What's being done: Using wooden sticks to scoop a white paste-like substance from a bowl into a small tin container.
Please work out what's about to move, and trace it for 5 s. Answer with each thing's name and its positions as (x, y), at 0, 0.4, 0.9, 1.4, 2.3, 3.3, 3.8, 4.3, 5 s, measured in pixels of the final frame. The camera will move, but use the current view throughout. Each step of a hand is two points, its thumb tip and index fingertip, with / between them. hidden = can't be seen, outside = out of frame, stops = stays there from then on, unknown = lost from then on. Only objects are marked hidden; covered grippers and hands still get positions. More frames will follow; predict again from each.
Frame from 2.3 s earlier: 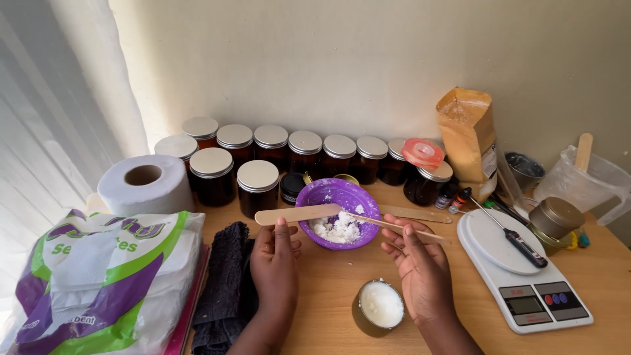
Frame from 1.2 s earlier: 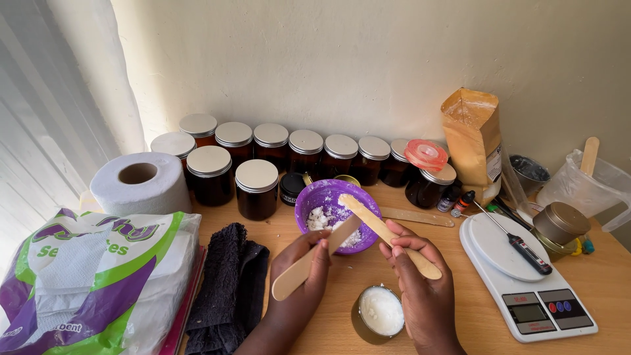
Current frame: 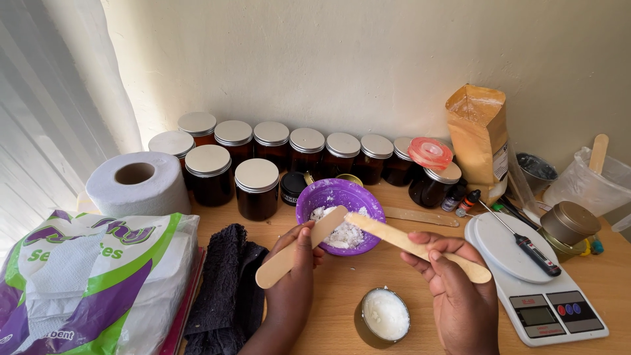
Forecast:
wide wooden craft stick: (302, 248) (305, 256) (301, 244) (310, 245) (304, 225) stops
wide wooden craft stick: (417, 248) (374, 252) (421, 254) (420, 233) (447, 235) (434, 266) (421, 247) (422, 260) (424, 251)
left hand: (307, 230)/(314, 223) (315, 235)/(325, 230) (300, 228)/(311, 221) (322, 235)/(314, 232) (303, 232)/(277, 220) (384, 343)/(382, 282) (372, 330)/(376, 287) (369, 320)/(377, 297) (374, 322)/(373, 305)
right hand: (437, 255)/(431, 254) (389, 285)/(366, 282) (438, 273)/(430, 269) (451, 243)/(445, 230) (477, 243)/(470, 228) (465, 229)/(441, 241) (450, 203)/(423, 193) (445, 234)/(437, 236) (461, 214)/(440, 223)

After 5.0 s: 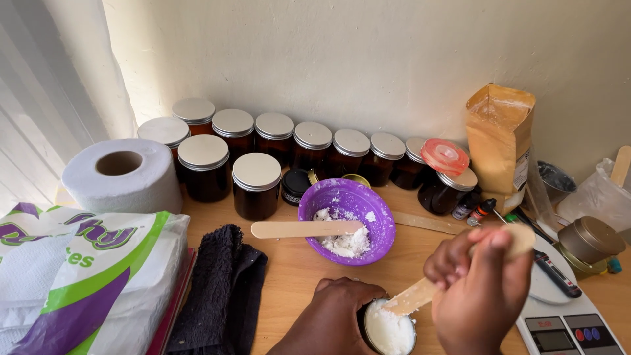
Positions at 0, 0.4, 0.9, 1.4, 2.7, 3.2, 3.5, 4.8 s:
wide wooden craft stick: (456, 273) (436, 278) (451, 307) (432, 282) (443, 281) (451, 291) (438, 286) (445, 291)
left hand: (388, 347)/(387, 327) (390, 350)/(380, 328) (383, 350)/(389, 322) outside/(392, 323) (391, 342)/(394, 283) (380, 345)/(392, 306) stops
right hand: (505, 233)/(476, 241) (475, 225)/(454, 241) (488, 302)/(450, 300) (484, 226)/(458, 247) (496, 230)/(461, 250) (492, 267)/(458, 273) (481, 247)/(450, 259) (495, 270)/(458, 278)

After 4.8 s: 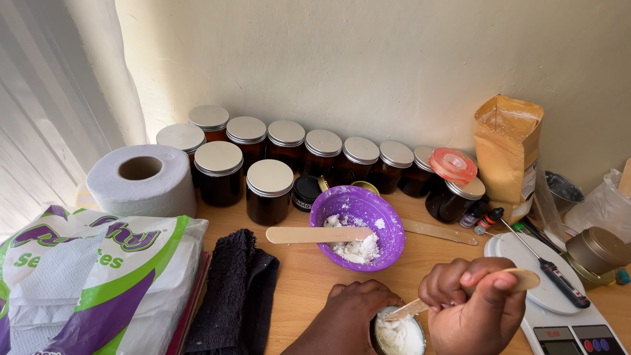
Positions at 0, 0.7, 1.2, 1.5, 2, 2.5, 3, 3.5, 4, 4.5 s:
wide wooden craft stick: (458, 297) (441, 277) (475, 285) (473, 292) (444, 292) (461, 312) (478, 286) (478, 281) (449, 284) (469, 299)
left hand: (390, 350)/(404, 309) (387, 354)/(400, 308) (396, 349)/(403, 302) outside/(403, 319) (390, 351)/(391, 329) outside/(392, 326) outside/(402, 319) outside/(399, 322) stops
right hand: (507, 277)/(471, 285) (483, 226)/(456, 249) (529, 247)/(490, 262) (518, 261)/(481, 273) (472, 257)/(446, 269) (501, 312)/(463, 308) (537, 264)/(492, 272) (543, 252)/(499, 263) (490, 244)/(459, 261) (516, 282)/(477, 296)

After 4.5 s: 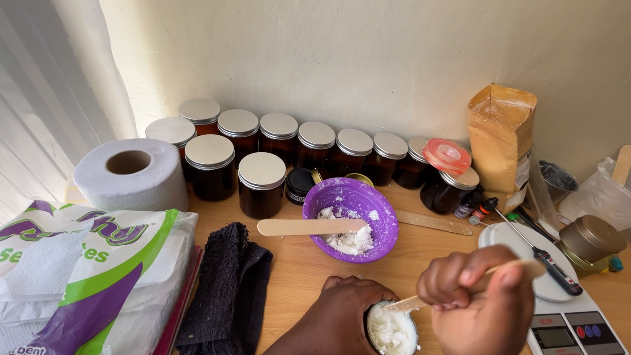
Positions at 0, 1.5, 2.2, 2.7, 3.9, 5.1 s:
wide wooden craft stick: (461, 288) (456, 289) (443, 293) (449, 304) (443, 275) (437, 296)
right hand: (509, 270)/(470, 286) (489, 269)/(454, 280) (477, 269)/(445, 283) (481, 287)/(449, 294) (485, 235)/(455, 254) (475, 274)/(444, 283)

